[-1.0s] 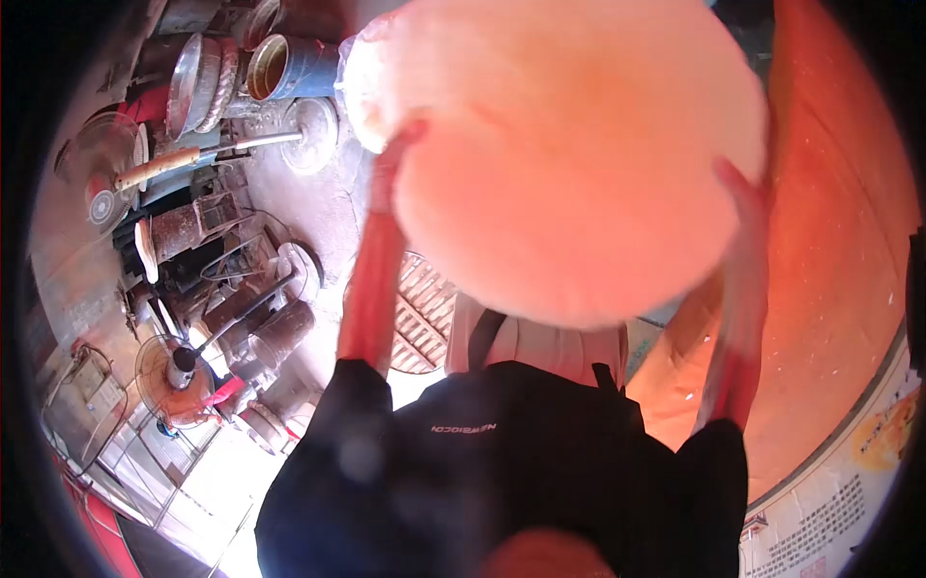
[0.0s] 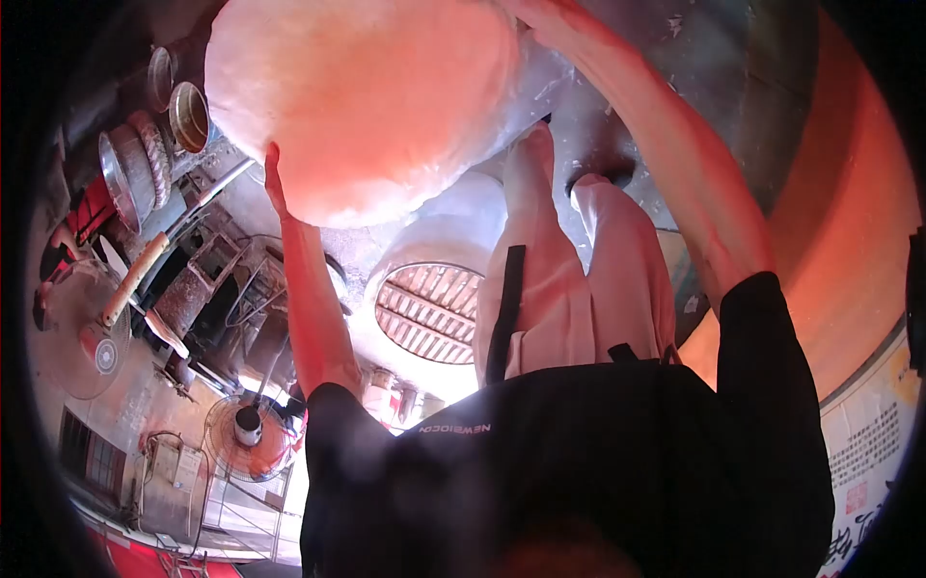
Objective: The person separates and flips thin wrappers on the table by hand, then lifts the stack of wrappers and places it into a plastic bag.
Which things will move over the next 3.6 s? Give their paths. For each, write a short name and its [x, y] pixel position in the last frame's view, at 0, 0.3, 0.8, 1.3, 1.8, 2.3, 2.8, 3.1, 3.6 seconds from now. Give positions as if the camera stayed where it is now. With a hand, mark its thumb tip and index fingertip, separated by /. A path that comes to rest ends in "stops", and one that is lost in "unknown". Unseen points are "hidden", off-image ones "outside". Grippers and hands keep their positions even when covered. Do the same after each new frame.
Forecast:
clear plastic bag: [532, 90] [532, 90] [542, 88] [530, 100] [516, 129] [535, 94] [545, 49] [532, 71] [520, 81]
left hand: [267, 151]/[294, 127] [264, 170]/[290, 137] [286, 169]/[308, 138] [327, 194]/[338, 167] [446, 190]/[451, 195] [345, 224]/[349, 216] [308, 207]/[318, 215] [282, 180]/[290, 162] [236, 152]/[243, 143]
right hand: outside outside outside [549, 41]/[566, 27] [544, 106]/[540, 123] [544, 71]/[536, 73] outside outside outside

